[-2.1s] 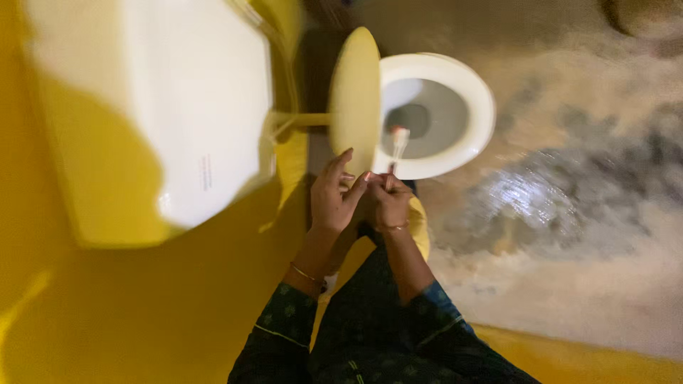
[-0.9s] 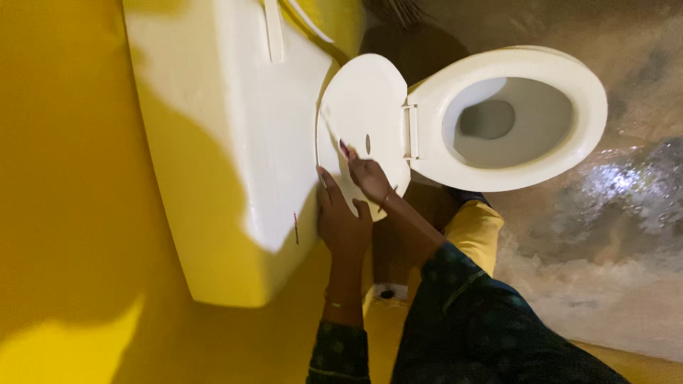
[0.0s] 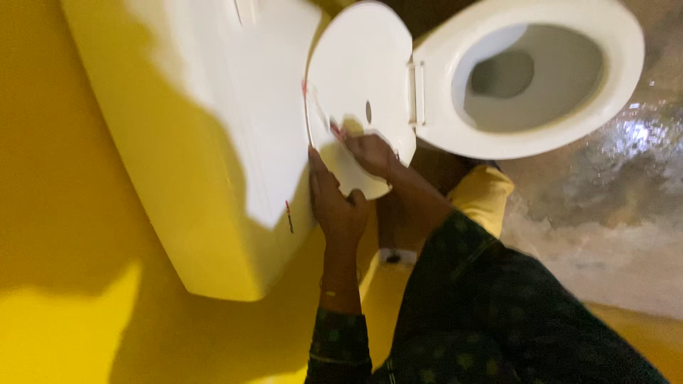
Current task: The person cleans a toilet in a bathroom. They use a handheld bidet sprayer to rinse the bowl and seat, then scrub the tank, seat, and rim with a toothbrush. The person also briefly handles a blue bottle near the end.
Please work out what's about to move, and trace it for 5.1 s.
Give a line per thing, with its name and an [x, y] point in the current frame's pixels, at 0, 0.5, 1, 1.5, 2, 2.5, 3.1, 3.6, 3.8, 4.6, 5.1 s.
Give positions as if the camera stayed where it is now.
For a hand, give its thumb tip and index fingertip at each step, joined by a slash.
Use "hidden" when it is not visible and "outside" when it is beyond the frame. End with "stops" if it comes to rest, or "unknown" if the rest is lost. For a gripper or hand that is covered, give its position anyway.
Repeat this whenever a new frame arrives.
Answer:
white and red toothbrush: [333, 126] [342, 176] [340, 142] [364, 94] [385, 96] [391, 136] [384, 198] [429, 143] [427, 144] [438, 162] [393, 132]
white toilet lid: [360, 100] [378, 112] [381, 107] [378, 112] [377, 95] [381, 94] [397, 94] [398, 91] [393, 88] [397, 89] [386, 79]
left hand: [351, 193]/[311, 149] [362, 197]/[323, 156] [366, 199]/[329, 155] [363, 199]/[326, 157] [366, 187]/[331, 147] [371, 189]/[337, 146] [377, 182]/[347, 132] [373, 181]/[342, 130] [371, 179]/[343, 129] [377, 181]/[348, 136] [370, 181]/[337, 136]
right hand: [347, 148]/[342, 149] [351, 177]/[351, 174] [363, 179]/[356, 153] [377, 102]/[381, 131] [393, 105]/[392, 133] [396, 154]/[396, 162] [400, 215]/[400, 206] [431, 148]/[437, 165] [430, 149]/[436, 162] [442, 156]/[452, 172] [395, 142]/[394, 152]

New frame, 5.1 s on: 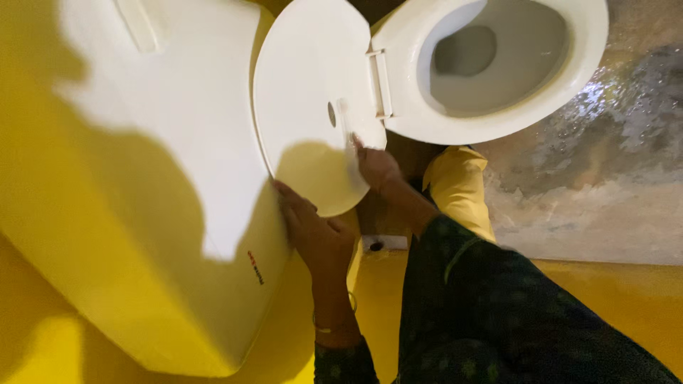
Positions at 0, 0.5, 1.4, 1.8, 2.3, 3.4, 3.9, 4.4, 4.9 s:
white and red toothbrush: [352, 138] [373, 140] [403, 89] [420, 97] [449, 68] [536, 113] [555, 122] [488, 164] [473, 174]
white toilet lid: [318, 107] [317, 162] stops
left hand: [325, 219]/[275, 179] [371, 186]/[336, 153] [387, 179]/[355, 135] [387, 178]/[357, 135] [399, 172]/[371, 130] [448, 169]/[430, 126] [447, 189]/[429, 152] [419, 198]/[401, 170] [415, 207]/[401, 180]
right hand: [355, 149]/[357, 158] [376, 148]/[378, 149] [411, 95]/[426, 106] [432, 108]/[436, 114] [465, 61]/[463, 72] [527, 129]/[525, 122] [556, 140]/[548, 149] [495, 172]/[494, 172] [480, 191]/[483, 197]

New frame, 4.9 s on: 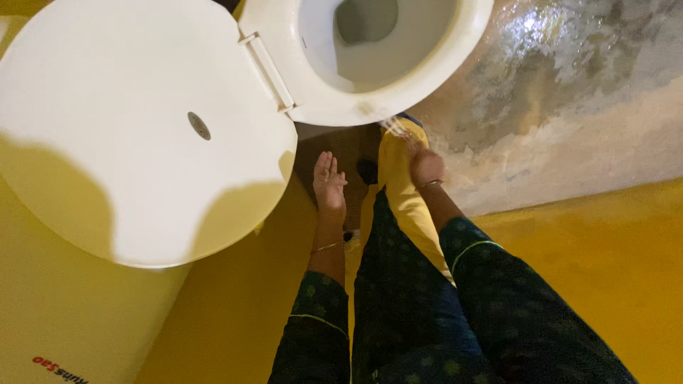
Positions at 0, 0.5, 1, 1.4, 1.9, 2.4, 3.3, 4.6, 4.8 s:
white and red toothbrush: [397, 129] [350, 122] [348, 33] [487, 49] [477, 129] [241, 229] [246, 204] [208, 118] [246, 84]
white toilet seat: [370, 28] [370, 28] [370, 28] [370, 28] [354, 72] [210, 141] [210, 162] [196, 164] [196, 164]
left hand: [341, 176]/[324, 152] [341, 180]/[322, 153] [340, 173]/[323, 153] [355, 154]/[342, 128] [296, 171]/[285, 153] [227, 275]/[209, 264] [235, 270]/[165, 264] [232, 261]/[148, 261] [230, 264]/[145, 265]
right hand: [406, 145]/[412, 150] [359, 127]/[371, 136] [365, 55]/[376, 64] [478, 64]/[479, 67] [424, 159]/[429, 149] [244, 255]/[248, 241] [260, 194]/[253, 182] [232, 131]/[248, 130] [251, 100]/[259, 93]

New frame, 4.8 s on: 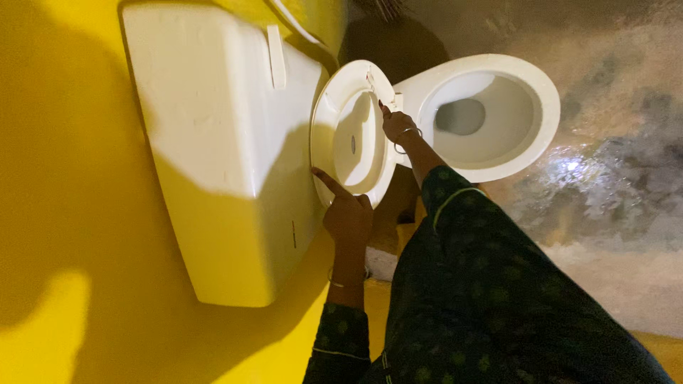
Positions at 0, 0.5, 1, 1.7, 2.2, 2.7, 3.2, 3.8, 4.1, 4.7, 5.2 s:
white and red toothbrush: [379, 100] [362, 108] [373, 108] [384, 109] [383, 137] [386, 117] [381, 157] [361, 179] [368, 172] [342, 180] [336, 111]
left hand: [356, 195]/[309, 169] [376, 160]/[344, 120] [370, 155]/[334, 121] [375, 161]/[338, 124] [374, 163]/[342, 128] [373, 185]/[345, 156] [371, 198]/[341, 163] [364, 203]/[332, 170] [354, 204]/[323, 174] [353, 200]/[326, 169] [357, 194]/[321, 168]
right hand: [379, 111]/[381, 111] [364, 117]/[367, 126] [371, 113]/[368, 123] [379, 108]/[382, 104] [387, 143]/[388, 159] [388, 127]/[390, 144] [381, 162]/[382, 181] [354, 192]/[349, 203] [364, 184]/[363, 191] [345, 206]/[347, 200] [348, 123]/[355, 128]

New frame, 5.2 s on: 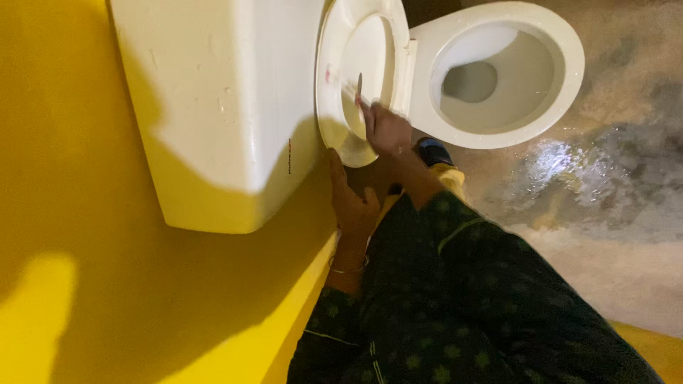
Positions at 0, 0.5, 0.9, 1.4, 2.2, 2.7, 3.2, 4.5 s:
white and red toothbrush: [354, 95] [350, 75] [358, 138] [391, 115] [397, 93] [399, 139] [406, 66] [401, 79]
left hand: [366, 186]/[334, 153] [377, 181]/[327, 157] [377, 179]/[336, 156] [381, 169]/[340, 138] [390, 158]/[364, 118] [392, 158]/[369, 117] [391, 160]/[373, 120] [370, 108]/[390, 86]
right hand: [366, 110]/[371, 115] [360, 101]/[366, 107] [366, 147]/[362, 139] [392, 126]/[390, 121] [396, 106]/[397, 116] [401, 151]/[402, 146] [406, 92]/[409, 73] [411, 89]/[413, 95]

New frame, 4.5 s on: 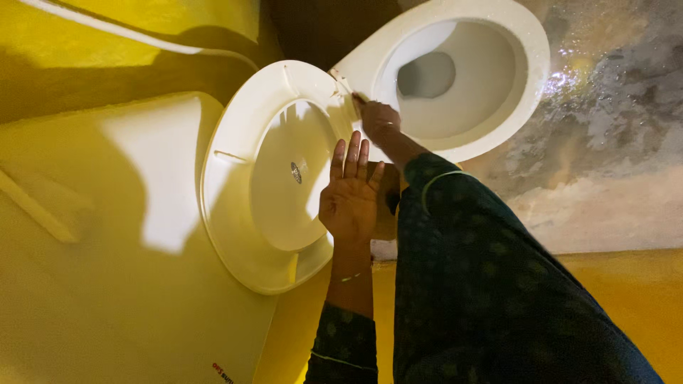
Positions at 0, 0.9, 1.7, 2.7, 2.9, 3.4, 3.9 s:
white and red toothbrush: [353, 94] [393, 371] outside outside outside outside outside
left hand: [332, 185]/[343, 143] [370, 303]/[363, 265] outside/[385, 364] outside outside outside outside
right hand: [368, 98]/[373, 101] [413, 314]/[420, 354] outside/[441, 376] outside/[171, 361] outside/[175, 366] outside outside

